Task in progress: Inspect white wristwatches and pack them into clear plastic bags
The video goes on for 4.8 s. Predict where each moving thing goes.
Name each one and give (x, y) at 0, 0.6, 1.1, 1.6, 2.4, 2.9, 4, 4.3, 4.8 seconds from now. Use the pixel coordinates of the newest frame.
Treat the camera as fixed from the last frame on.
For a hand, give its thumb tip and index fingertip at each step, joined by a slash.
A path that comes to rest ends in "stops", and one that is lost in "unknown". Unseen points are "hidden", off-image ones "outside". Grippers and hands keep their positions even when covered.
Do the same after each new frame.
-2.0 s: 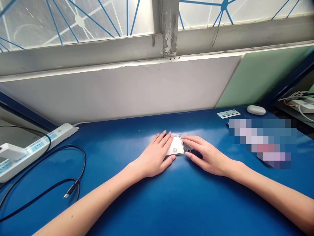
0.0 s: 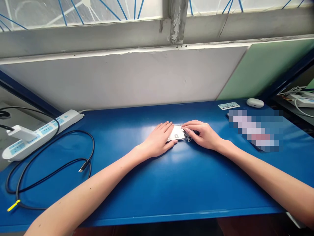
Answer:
clear plastic bag with white label: (176, 133) (182, 133) (187, 120) (186, 132) (183, 134) stops
white wristwatch: hidden hidden (190, 116) (184, 127) (183, 131) stops
left hand: (177, 142)/(175, 127) (174, 137)/(180, 127) (176, 138)/(177, 125) (176, 141)/(177, 124) (174, 141)/(182, 131) (174, 140)/(183, 125) (171, 135)/(172, 130) (177, 142)/(176, 120) (177, 146)/(179, 124)
right hand: (186, 131)/(181, 133) (188, 131)/(182, 129) (198, 115)/(196, 113) (190, 119)/(186, 117) (187, 143)/(182, 124) (186, 143)/(180, 122) (191, 130)/(185, 118) (190, 139)/(185, 118) (188, 141)/(184, 117)

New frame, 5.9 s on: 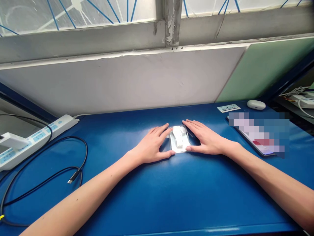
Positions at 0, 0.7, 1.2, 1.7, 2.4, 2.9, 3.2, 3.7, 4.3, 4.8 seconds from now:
left hand: (174, 154)/(174, 130) (174, 153)/(172, 129) (173, 153)/(169, 127) (168, 144)/(171, 129) (171, 147)/(167, 129) (170, 148)/(166, 129) (171, 153)/(167, 130) (171, 152)/(166, 130) (171, 150)/(167, 129) (171, 149)/(166, 128)
right hand: (187, 150)/(182, 123) (186, 150)/(181, 122) (186, 149)/(181, 123) (187, 136)/(184, 127) (189, 150)/(181, 129) (191, 145)/(183, 129) (191, 145)/(184, 129) (192, 147)/(185, 127) (189, 145)/(184, 123) (189, 144)/(183, 125)

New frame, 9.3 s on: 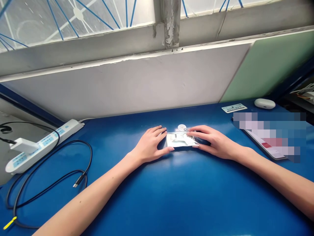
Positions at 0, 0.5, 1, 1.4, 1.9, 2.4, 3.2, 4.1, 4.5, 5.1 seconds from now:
left hand: (172, 149)/(169, 134) (172, 148)/(170, 124) (176, 153)/(175, 131) (175, 152)/(173, 132) (176, 152)/(174, 132) (176, 152)/(174, 131) (175, 151)/(170, 131) (176, 151)/(172, 132) (176, 149)/(173, 128) (177, 153)/(175, 133)
right hand: (196, 145)/(186, 135) (197, 135)/(196, 135) (196, 135)/(193, 130) (196, 149)/(190, 130) (195, 149)/(190, 129) (195, 149)/(189, 127) (196, 150)/(191, 129) (196, 149)/(190, 129) (192, 144)/(187, 135) (194, 139)/(189, 138)

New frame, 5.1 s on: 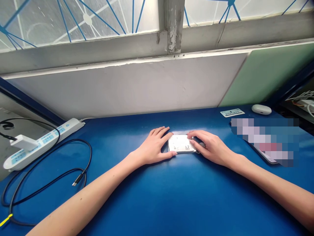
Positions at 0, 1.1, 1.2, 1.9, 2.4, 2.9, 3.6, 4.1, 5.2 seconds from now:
right hand: (193, 141)/(188, 140) (194, 139)/(185, 139) (194, 139)/(185, 140) (197, 139)/(187, 135) (197, 140)/(188, 137) (192, 146)/(187, 141) stops

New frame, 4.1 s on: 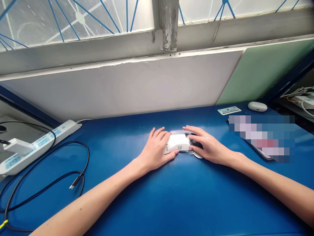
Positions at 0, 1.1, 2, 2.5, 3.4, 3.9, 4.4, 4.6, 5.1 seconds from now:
clear plastic bag with white label: (178, 143) (177, 143) (177, 143) (178, 143) (178, 143) (166, 139) stops
white wristwatch: hidden (189, 141) (196, 139) (196, 141) (197, 124) (193, 140) (199, 126) (185, 116) (177, 122)
left hand: (177, 151)/(174, 137) (177, 152)/(174, 136) (176, 151)/(173, 135) (177, 152)/(173, 134) (176, 147)/(171, 127) (188, 149)/(191, 137) (188, 135)/(192, 139) (192, 131)/(196, 140) (188, 132)/(193, 141)
right hand: (190, 146)/(186, 143) (189, 147)/(186, 137) (196, 144)/(196, 135) (194, 145)/(191, 140) (203, 127)/(196, 123) (197, 143)/(189, 137) (191, 132)/(191, 128) (176, 113)/(176, 118) (171, 112)/(162, 120)

